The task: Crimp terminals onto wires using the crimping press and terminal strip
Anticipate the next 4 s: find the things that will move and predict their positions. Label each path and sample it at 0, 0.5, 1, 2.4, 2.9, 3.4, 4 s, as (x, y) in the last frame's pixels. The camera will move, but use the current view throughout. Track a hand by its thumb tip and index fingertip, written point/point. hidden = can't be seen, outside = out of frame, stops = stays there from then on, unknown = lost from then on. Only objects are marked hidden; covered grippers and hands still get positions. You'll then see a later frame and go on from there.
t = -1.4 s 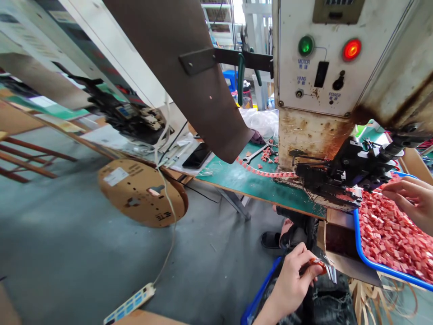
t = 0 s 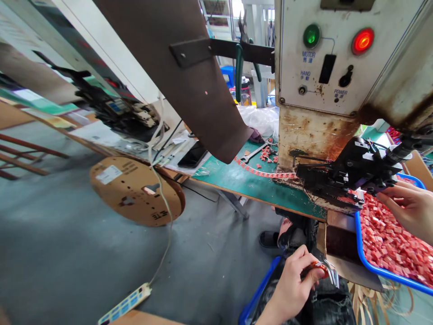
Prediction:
left hand: (326, 269)/(324, 279) (325, 268)/(322, 279) (325, 266)/(323, 276) (330, 271)/(328, 281) (332, 267)/(329, 278) stops
right hand: (378, 196)/(379, 204) (378, 186)/(388, 198) (382, 179)/(386, 185) (384, 187)/(383, 196) (380, 197)/(375, 199) (379, 204)/(373, 205) (385, 185)/(385, 196)

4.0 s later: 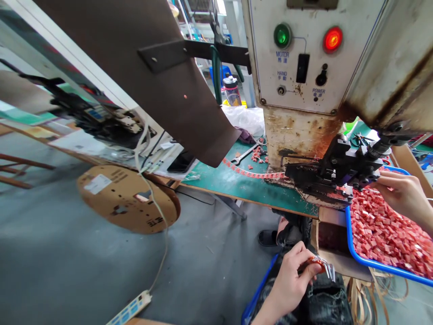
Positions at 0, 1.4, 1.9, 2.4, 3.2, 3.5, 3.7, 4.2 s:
hex key set in orange holder: (323, 265) (315, 269) (318, 283) (336, 267) (333, 291) (323, 286) (332, 286) (335, 281)
single metal hex key: hidden hidden hidden hidden (365, 274) (347, 272) (338, 282) hidden
left hand: (324, 264)/(322, 275) (314, 267)/(312, 276) (316, 284)/(316, 287) (335, 270)/(333, 270) (332, 294)/(331, 289) (331, 294)/(328, 289) (328, 290)/(328, 285) (324, 277)/(327, 276)

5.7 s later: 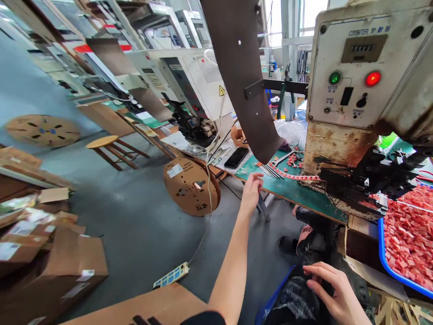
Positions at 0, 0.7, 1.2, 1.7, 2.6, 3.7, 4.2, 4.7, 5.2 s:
strip of red terminals: (296, 177) (296, 177) (296, 177) (296, 177) (292, 173) stops
small red terminal: hidden (350, 232) (346, 220) hidden hidden hidden hidden hidden hidden
left hand: (260, 178)/(264, 176) (348, 233)/(350, 232) (346, 221)/(342, 220) (319, 181)/(320, 189) (323, 167)/(315, 179) (323, 163)/(315, 176) (321, 164)/(311, 174) (317, 167)/(309, 178) (317, 167)/(310, 177)
right hand: (309, 280)/(301, 273) outside unknown

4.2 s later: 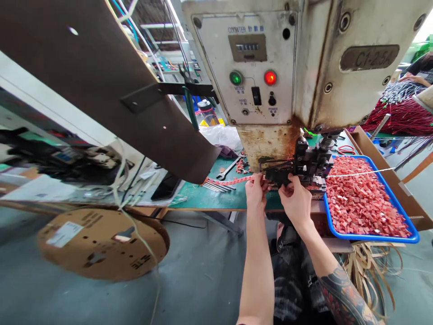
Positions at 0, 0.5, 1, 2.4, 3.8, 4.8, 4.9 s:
red-handled scissors: (345, 150) (345, 150) (345, 150) (345, 150) (388, 227) (318, 203) (317, 200)
small red terminal: hidden hidden hidden (291, 220) (285, 244) hidden hidden
left hand: (264, 168)/(258, 180) (261, 172)/(258, 185) (261, 172)/(259, 184) (294, 217)/(290, 218) (284, 239)/(283, 239) (320, 210)/(315, 198) (323, 207)/(317, 197)
right hand: (283, 186)/(284, 178) (284, 186)/(285, 176) (283, 186)/(285, 177) (305, 225)/(300, 222) (380, 226)/(374, 209) (307, 192)/(311, 198) (306, 191)/(311, 195)

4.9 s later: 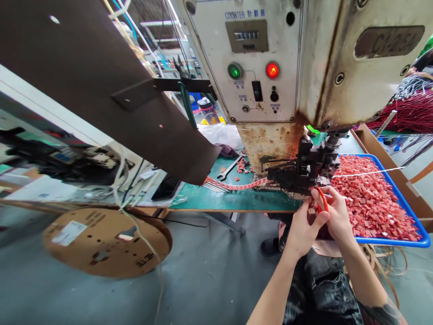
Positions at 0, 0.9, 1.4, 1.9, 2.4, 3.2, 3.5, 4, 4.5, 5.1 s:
red-handled scissors: (322, 202) (337, 215) (337, 181) (417, 173) (365, 180) (296, 188) (295, 187) (268, 214) (263, 201) (263, 201)
thin white carrier strip scrap: (369, 172) (354, 196) hidden hidden hidden hidden hidden hidden hidden hidden
small red terminal: hidden hidden (306, 239) (294, 241) hidden hidden hidden hidden (275, 239) (318, 226)
left hand: (330, 210)/(322, 199) (310, 209)/(310, 204) (307, 232)/(308, 235) (296, 235)/(296, 239) (266, 205)/(271, 206) (271, 171)/(266, 183) (270, 167)/(267, 181) (241, 216)/(236, 216) (271, 237)/(265, 232) (318, 227)/(320, 227)
right hand: (311, 193)/(316, 197) (326, 206)/(331, 203) (332, 181)/(337, 175) (399, 174)/(409, 169) unknown

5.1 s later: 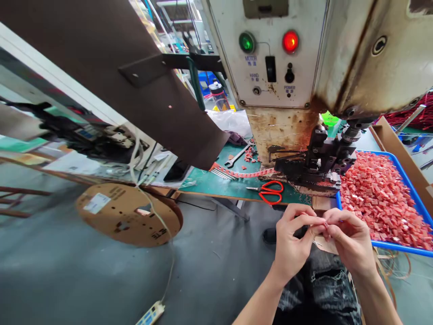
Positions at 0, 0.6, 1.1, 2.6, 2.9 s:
small red terminal: (325, 223) (333, 210) (334, 184) (328, 174) (329, 174)
left hand: (324, 224)/(327, 225) (334, 212)/(332, 211) (323, 209)/(323, 211) (321, 212)/(322, 216) (322, 212)/(323, 216)
right hand: (326, 227)/(327, 227) (335, 217)/(335, 213) (336, 190)/(337, 188) (328, 175)/(336, 183) (329, 174)/(338, 186)

